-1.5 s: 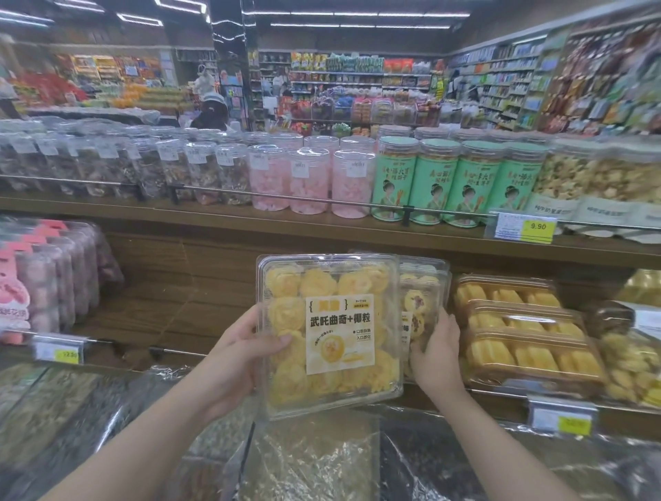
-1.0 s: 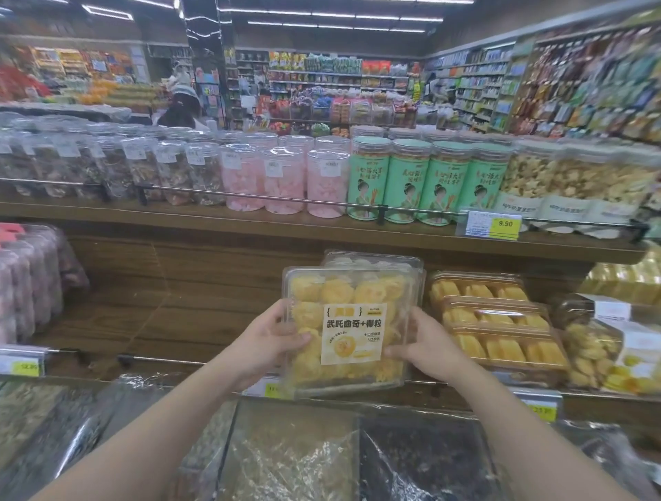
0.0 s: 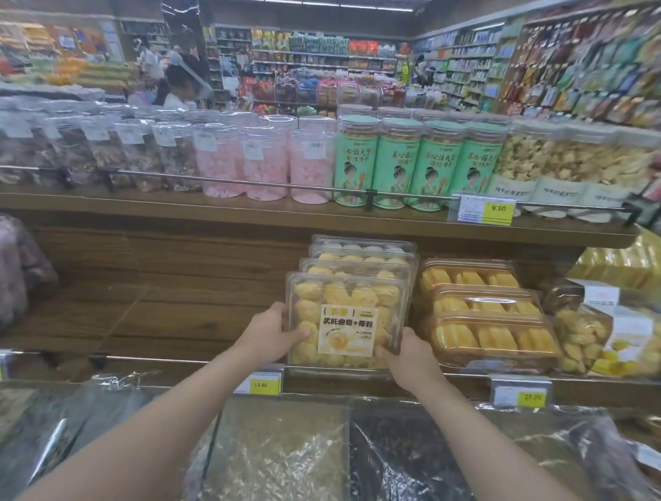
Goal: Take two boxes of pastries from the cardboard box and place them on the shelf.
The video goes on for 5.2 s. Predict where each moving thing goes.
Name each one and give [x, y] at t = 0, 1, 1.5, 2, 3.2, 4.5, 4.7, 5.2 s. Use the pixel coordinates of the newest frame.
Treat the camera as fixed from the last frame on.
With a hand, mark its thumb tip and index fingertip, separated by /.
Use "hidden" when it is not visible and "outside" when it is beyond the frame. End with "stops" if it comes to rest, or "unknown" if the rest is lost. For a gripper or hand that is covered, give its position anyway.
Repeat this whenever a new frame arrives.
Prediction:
left hand: [309, 332]/[291, 318] [371, 418]/[365, 371] outside unknown
right hand: [379, 349]/[392, 342] [473, 453]/[490, 396] unknown

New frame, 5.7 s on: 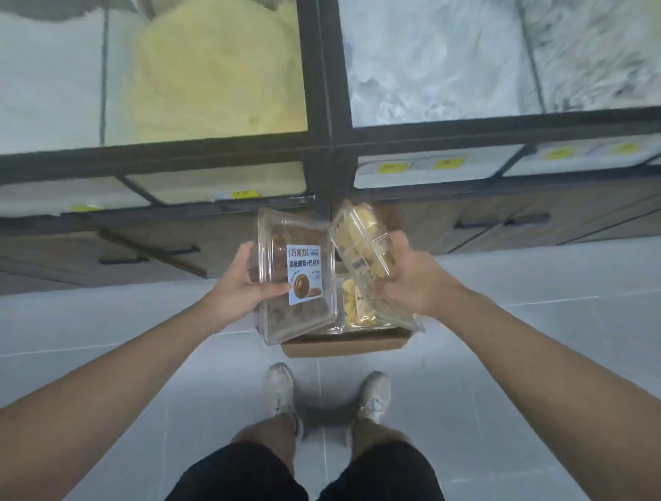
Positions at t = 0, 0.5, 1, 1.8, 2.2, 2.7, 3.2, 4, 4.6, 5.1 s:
clear box of chocolate cookies, blue label: [297, 276] [57, 166] hidden hidden hidden hidden hidden hidden hidden hidden
clear box of yellow pastries: [370, 260] [361, 20] hidden hidden hidden hidden hidden hidden hidden hidden
left hand: [290, 290]/[273, 250] [41, 216]/outside unknown
right hand: [380, 284]/[387, 253] [411, 46]/outside unknown

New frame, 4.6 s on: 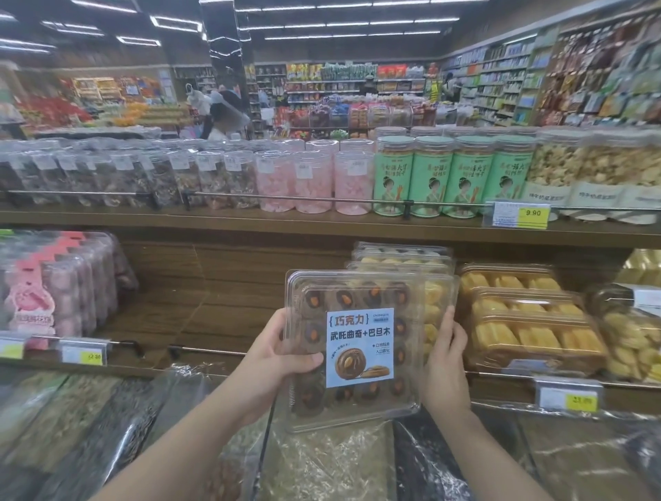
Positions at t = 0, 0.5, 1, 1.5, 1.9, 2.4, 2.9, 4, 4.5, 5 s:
clear box of chocolate cookies, blue label: [354, 349] [348, 344] [322, 348] [316, 352] [306, 345] [290, 337] [217, 333] [182, 316] [177, 320] [166, 282]
clear box of yellow pastries: [432, 320] [425, 306] [409, 312] [411, 316] [404, 314] [405, 310] [311, 264] [311, 274] [309, 273] [297, 281]
left hand: [318, 367]/[317, 324] [315, 362]/[313, 320] [289, 365]/[287, 323] [281, 370]/[281, 323] [269, 359]/[275, 313] [251, 360]/[257, 306] [179, 354]/[190, 299] [150, 331]/[165, 289] [151, 338]/[161, 296] [140, 293]/[150, 262]
right hand: [405, 373]/[461, 311] [411, 364]/[429, 303] [399, 356]/[430, 301] [399, 361]/[433, 307] [400, 357]/[443, 299] [390, 356]/[417, 320] [317, 319]/[344, 291] [311, 303]/[339, 296] [308, 303]/[349, 291] [277, 329]/[312, 309]

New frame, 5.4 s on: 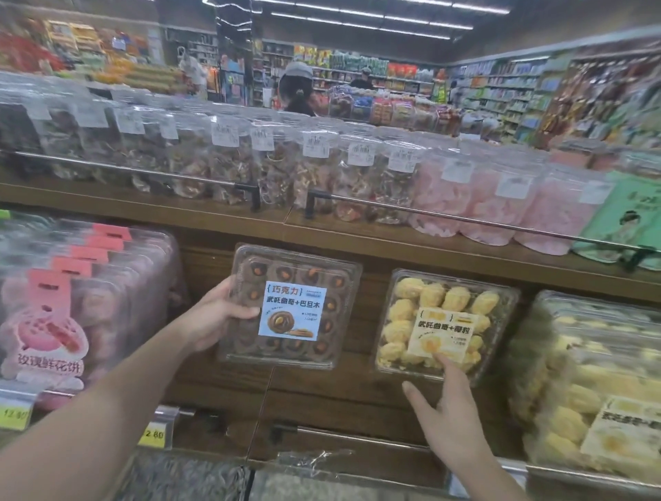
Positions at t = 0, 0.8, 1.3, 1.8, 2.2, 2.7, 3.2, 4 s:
clear box of chocolate cookies, blue label: [290, 308] [279, 297] [280, 310] [280, 310] [280, 310] hidden hidden hidden
left hand: [260, 319]/[265, 284] [247, 310]/[230, 279] [269, 440]/[268, 385] outside unknown
right hand: [406, 381]/[434, 348] [410, 391]/[434, 355] [420, 425]/[437, 364] outside unknown

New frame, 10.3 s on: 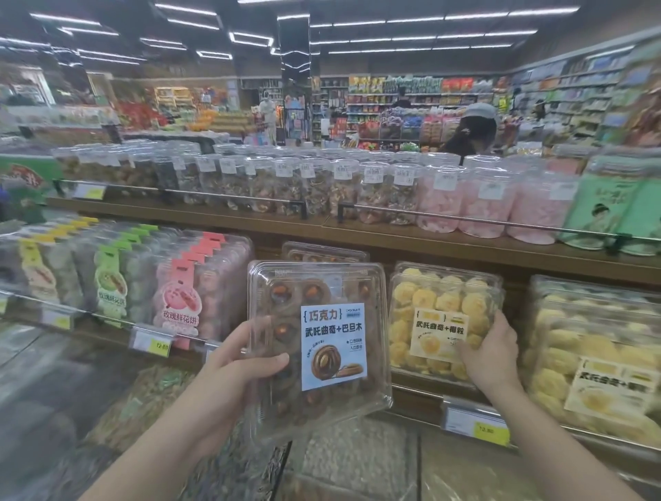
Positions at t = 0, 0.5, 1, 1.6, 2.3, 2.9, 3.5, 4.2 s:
clear box of chocolate cookies, blue label: [321, 346] [288, 328] [287, 298] [293, 291] [286, 295] [292, 317] [292, 317] hidden
left hand: [287, 364]/[291, 327] [263, 343]/[272, 314] [261, 307]/[275, 284] [275, 299]/[271, 276] [259, 302]/[254, 269] [280, 380]/[289, 354] outside unknown
right hand: [456, 343]/[493, 316] [347, 320]/[369, 291] [322, 320]/[344, 297] [320, 303]/[341, 284] [320, 316]/[347, 295] [354, 387]/[382, 352] outside unknown

